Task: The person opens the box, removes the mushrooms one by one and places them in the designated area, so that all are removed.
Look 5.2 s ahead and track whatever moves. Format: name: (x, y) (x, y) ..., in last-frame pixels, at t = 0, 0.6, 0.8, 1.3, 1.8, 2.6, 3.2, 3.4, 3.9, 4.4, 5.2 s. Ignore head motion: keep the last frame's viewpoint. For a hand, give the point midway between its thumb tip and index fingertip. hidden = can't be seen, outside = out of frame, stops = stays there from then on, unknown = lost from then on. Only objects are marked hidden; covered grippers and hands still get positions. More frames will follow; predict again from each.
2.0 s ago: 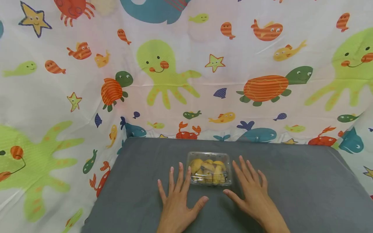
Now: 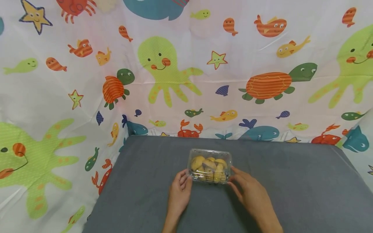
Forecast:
right hand: (229, 182) (229, 178) (230, 178) (232, 177) (227, 180) (234, 172) (236, 155) (236, 149) (234, 140) (230, 139) (230, 141)

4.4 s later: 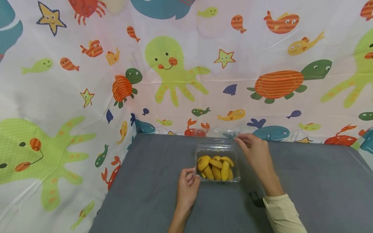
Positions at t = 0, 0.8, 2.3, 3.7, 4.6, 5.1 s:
right hand: (238, 138) (237, 140) (238, 145) (238, 154) (239, 152) (243, 149)

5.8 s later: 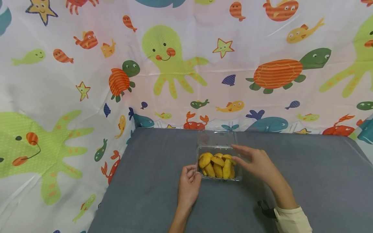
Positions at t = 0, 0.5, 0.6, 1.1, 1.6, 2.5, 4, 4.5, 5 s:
yellow mushroom: (227, 166) (227, 166) (227, 166) (227, 166) (229, 166) (240, 154) (254, 156) stops
right hand: (233, 152) (233, 158) (233, 158) (231, 158) (232, 156) (245, 145) (257, 146) (254, 147) (253, 147)

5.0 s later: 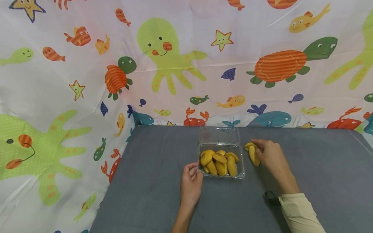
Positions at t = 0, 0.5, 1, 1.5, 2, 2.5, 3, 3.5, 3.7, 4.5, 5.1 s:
right hand: (255, 143) (255, 143) (257, 142) (254, 142) (251, 142) (241, 152) (232, 160) (224, 161) (222, 160) (219, 159) (224, 155)

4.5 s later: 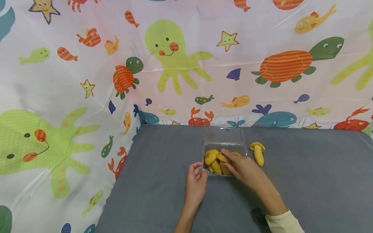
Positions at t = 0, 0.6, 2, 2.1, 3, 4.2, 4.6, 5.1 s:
darker yellow mushroom: (224, 164) (228, 162) (256, 151) (258, 151) (274, 153) (279, 156) stops
right hand: (224, 158) (229, 155) (259, 142) (261, 142) (277, 143) (279, 145) (278, 145) (276, 145)

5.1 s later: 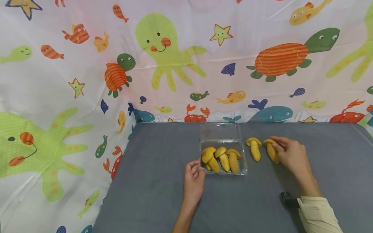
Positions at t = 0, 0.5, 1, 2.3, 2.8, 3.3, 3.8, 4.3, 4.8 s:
right hand: (272, 139) (272, 139) (273, 140) (275, 139) (262, 134) (246, 140) (227, 147) (214, 152) (212, 155)

